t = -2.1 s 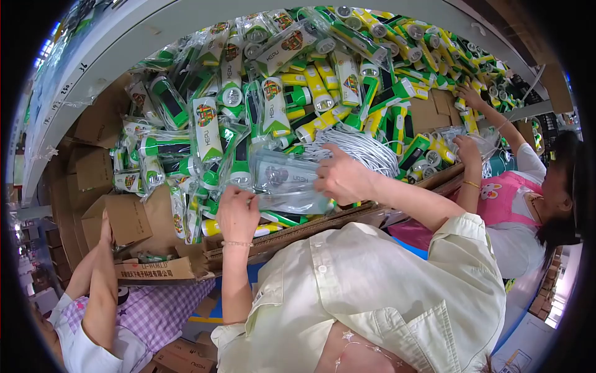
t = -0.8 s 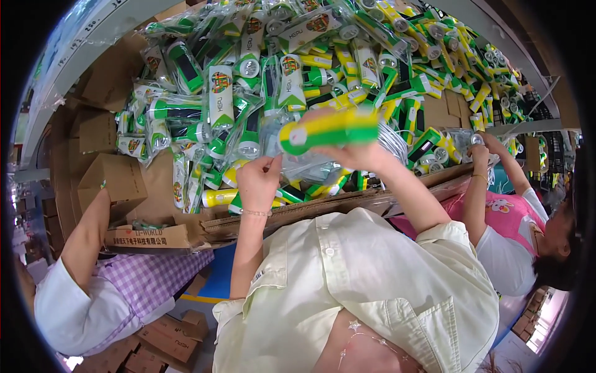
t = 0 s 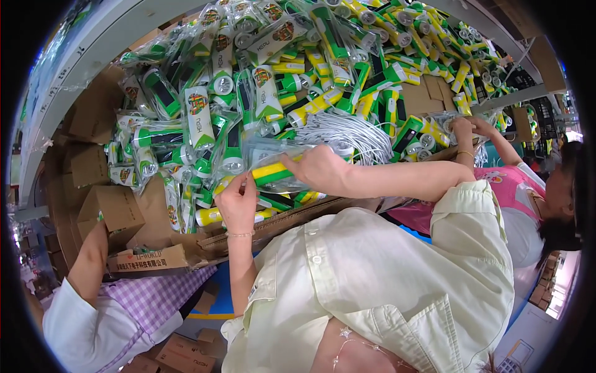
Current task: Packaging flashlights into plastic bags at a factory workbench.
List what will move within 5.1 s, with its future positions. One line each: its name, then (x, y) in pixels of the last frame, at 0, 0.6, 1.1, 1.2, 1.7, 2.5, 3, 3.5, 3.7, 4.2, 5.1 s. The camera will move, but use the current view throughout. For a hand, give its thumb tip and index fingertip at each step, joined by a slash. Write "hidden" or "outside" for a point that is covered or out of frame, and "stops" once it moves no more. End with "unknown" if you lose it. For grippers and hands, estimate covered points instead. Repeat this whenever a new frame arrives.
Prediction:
clear printed plastic bag: (282, 160) (285, 161) (284, 162) (283, 162) (285, 163) (279, 158) (197, 153) (132, 143) stops
green and yellow flashlight: (277, 171) (283, 165) (283, 164) (282, 164) (282, 166) (281, 158) (196, 156) (132, 143) stops
short white cable: hidden (359, 123) (304, 52) (267, 55) (276, 149) hidden hidden hidden hidden hidden hidden
clear printed plastic bag: hidden hidden hidden hidden hidden hidden (271, 157) (271, 157) (271, 157) (281, 163) (271, 170)
left hand: (250, 175)/(249, 173) (250, 174)/(253, 177) (251, 173)/(253, 177) (251, 174)/(252, 177) (257, 174)/(255, 170) (246, 185)/(244, 182) (140, 174)/(141, 181) (95, 158)/(87, 162) (201, 137)/(195, 120) (281, 167)/(278, 163) (232, 193)/(225, 195)
right hand: (310, 174)/(287, 157) (364, 125)/(370, 122) (355, 74)/(349, 71) (303, 93)/(297, 87) (302, 150)/(302, 149) (245, 185)/(243, 174) (275, 118)/(278, 111) (287, 158)/(290, 148) (289, 154)/(290, 150) (294, 160)/(289, 158) (296, 116)/(298, 115)

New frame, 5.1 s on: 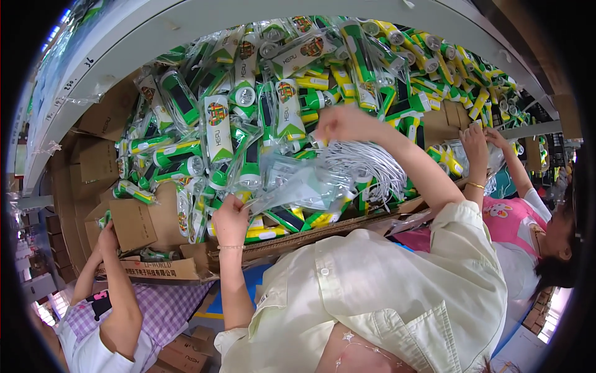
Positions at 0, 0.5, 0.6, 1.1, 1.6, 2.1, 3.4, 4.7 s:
clear printed plastic bag: (291, 190) (309, 193) (310, 192) (313, 194) (304, 186) (305, 182) (293, 183) (156, 167)
green and yellow flashlight: (315, 99) (315, 99) (316, 99) (344, 160) (299, 197) (304, 185) (291, 187) (158, 169)
short white cable: hidden hidden hidden hidden hidden (368, 136) (277, 168) hidden
left hand: (247, 206)/(240, 207) (273, 196)/(269, 200) (272, 195)/(268, 200) (283, 184)/(278, 191) (265, 193)/(265, 186) (264, 192)/(266, 194) (265, 202)/(262, 184) (111, 188)/(111, 186)
right hand: (320, 136)/(322, 135) (307, 121)/(312, 112) (311, 118)/(319, 108) (326, 171)/(319, 146) (329, 189)/(318, 176) (376, 134)/(385, 130) (295, 167)/(295, 158) (303, 154)/(311, 150)

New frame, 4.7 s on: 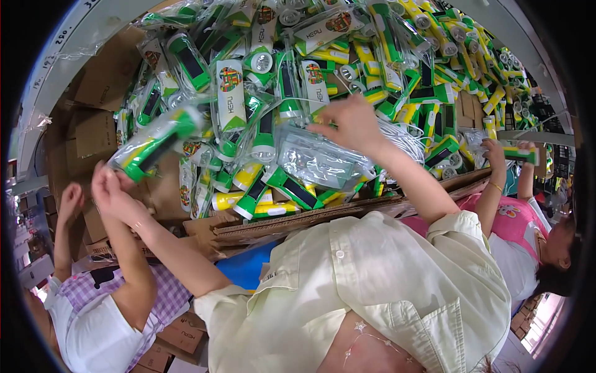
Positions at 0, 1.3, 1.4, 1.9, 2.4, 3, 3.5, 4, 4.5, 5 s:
clear printed plastic bag: (324, 159) (321, 172) (327, 168) (311, 173) (313, 169) (331, 151) (323, 118) (324, 166) (321, 160) (313, 166)
green and yellow flashlight: hidden hidden hidden hidden (436, 138) (323, 176) (338, 175) (319, 170) (321, 164) (313, 168)
short white cable: (293, 99) (293, 99) (293, 99) (293, 99) (293, 99) (293, 99) (293, 99) (293, 99) (290, 103) (284, 171)
left hand: (106, 168)/(106, 166) (296, 178)/(291, 172) (308, 178)/(303, 173) (258, 176)/(257, 172) (268, 171)/(264, 171) (302, 172)/(301, 161) (283, 169)/(287, 154) (286, 173)/(285, 165) (283, 171)/(285, 172) (282, 166)/(284, 170)
right hand: (320, 129)/(329, 125) (354, 176)/(346, 175) (346, 178)/(339, 176) (395, 124)/(394, 115) (428, 120)/(432, 116) (336, 174)/(326, 153) (328, 161)/(331, 152) (342, 172)/(330, 156) (301, 102)/(302, 97) (313, 162)/(308, 160)

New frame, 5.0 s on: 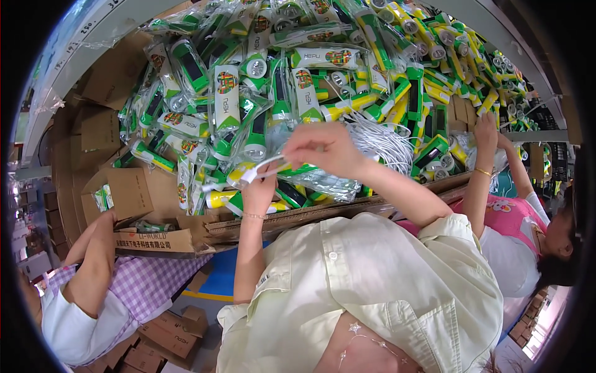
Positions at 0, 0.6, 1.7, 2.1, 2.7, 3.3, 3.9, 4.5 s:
clear printed plastic bag: (303, 166) (299, 162) (125, 137) (125, 158) stops
green and yellow flashlight: (303, 168) (298, 165) (125, 137) (125, 158) stops
clear printed plastic bag: hidden hidden (313, 165) (313, 165) (317, 180) (314, 180) (301, 165) (311, 169)
left hand: (274, 166)/(276, 170) (270, 173)/(272, 166) (115, 139)/(111, 140) (283, 132)/(292, 120) (300, 145)/(302, 145) (298, 182)/(293, 180) (254, 171)/(247, 169) (271, 173)/(266, 172)
right hand: (296, 154)/(290, 152) (299, 155)/(300, 148) (323, 150)/(326, 140) (325, 148)/(327, 141) (340, 163)/(336, 160) (353, 180)/(340, 177) (361, 165)/(356, 156) (349, 104)/(339, 95)

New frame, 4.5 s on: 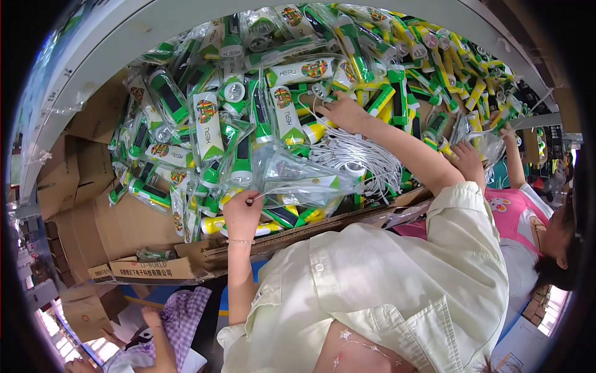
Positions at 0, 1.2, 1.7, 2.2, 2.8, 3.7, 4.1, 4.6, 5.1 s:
clear printed plastic bag: (300, 186) (291, 177) (313, 177) (305, 178) (298, 184) (300, 177) (274, 191) (122, 171) (129, 183)
green and yellow flashlight: (331, 119) (295, 190) (317, 173) (307, 181) (298, 186) (303, 178) (276, 192) (122, 173) (129, 183)
short white cable: hidden (317, 106) (317, 106) (317, 98) (264, 217) hidden hidden hidden hidden
clear printed plastic bag: hidden hidden hidden hidden hidden hidden hidden (288, 181) (300, 188)
left hand: (260, 195)/(255, 194) (276, 191)/(275, 186) (277, 191)/(275, 185) (267, 191)/(265, 189) (267, 185)/(268, 189) (262, 195)/(262, 190) (228, 205)/(229, 204) (90, 193)/(92, 193) (275, 173)/(280, 159)
right hand: (333, 115)/(322, 107) (305, 184)/(292, 173) (310, 185)/(306, 174) (326, 89)/(323, 87) (289, 168)/(282, 163) (261, 196)/(261, 188) (297, 164)/(300, 158) (303, 181)/(310, 169) (309, 173)/(311, 168)

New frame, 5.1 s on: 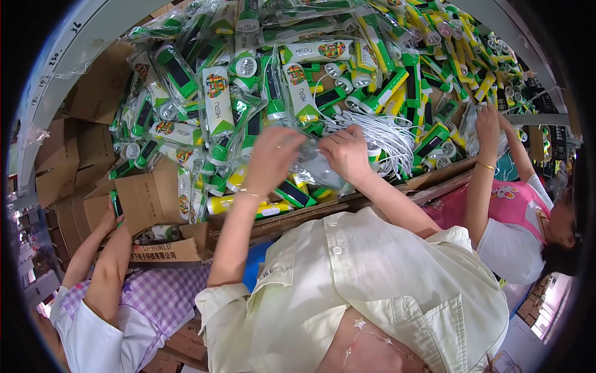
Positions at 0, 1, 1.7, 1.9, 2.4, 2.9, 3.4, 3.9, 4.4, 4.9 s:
clear printed plastic bag: (312, 166) (315, 194) (312, 172) (296, 173) (314, 187) (318, 170) (310, 162) (312, 158) (308, 156) (311, 161)
green and yellow flashlight: (386, 90) (386, 90) (386, 90) (386, 90) (391, 105) (369, 128) (316, 165) (315, 161) (311, 158) (313, 165)
short white cable: hidden hidden hidden hidden (318, 84) (318, 84) (318, 84) (313, 88) (234, 90) (302, 155)
left hand: (288, 150)/(294, 135) (305, 187)/(301, 183) (270, 176)/(266, 173) (251, 177)/(247, 176) (270, 176)/(265, 173) (281, 162)/(273, 173) (272, 173)/(269, 181) (276, 174)/(279, 183) (273, 168)/(272, 179) (280, 175)/(279, 173)
right hand: (322, 151)/(324, 147) (326, 184)/(324, 182) (357, 170)/(350, 167) (379, 123)/(371, 117) (382, 110)/(394, 98) (366, 145)/(367, 113) (320, 178)/(302, 160) (317, 95)/(310, 89) (302, 98)/(295, 94) (331, 146)/(330, 146)

